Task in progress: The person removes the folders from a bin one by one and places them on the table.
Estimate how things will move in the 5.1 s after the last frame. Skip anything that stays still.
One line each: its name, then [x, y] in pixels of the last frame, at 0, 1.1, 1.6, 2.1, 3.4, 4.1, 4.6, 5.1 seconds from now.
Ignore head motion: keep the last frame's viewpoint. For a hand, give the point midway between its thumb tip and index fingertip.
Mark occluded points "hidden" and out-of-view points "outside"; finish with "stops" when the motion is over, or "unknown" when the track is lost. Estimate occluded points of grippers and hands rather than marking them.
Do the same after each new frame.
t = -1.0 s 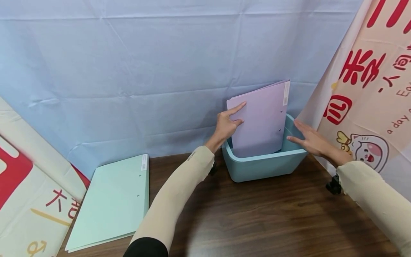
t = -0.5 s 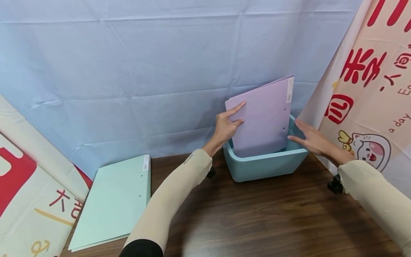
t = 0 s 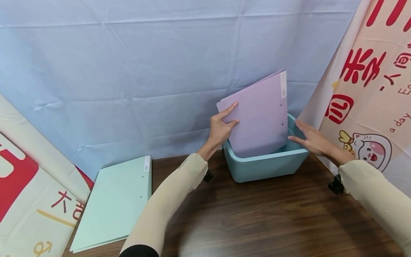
purple folder: [256, 118] [247, 109] [242, 104] [236, 99] [204, 93] [185, 108] [170, 121] [162, 133]
left hand: [243, 111] [228, 107] [218, 105] [210, 103] [173, 102] [153, 109] [140, 119] [133, 125]

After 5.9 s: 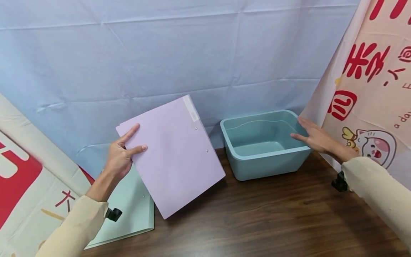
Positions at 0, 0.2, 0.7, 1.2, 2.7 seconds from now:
purple folder: [171, 155] [176, 161] [185, 168] [192, 175] [197, 185]
left hand: [148, 136] [156, 139] [167, 142] [173, 147] [181, 159]

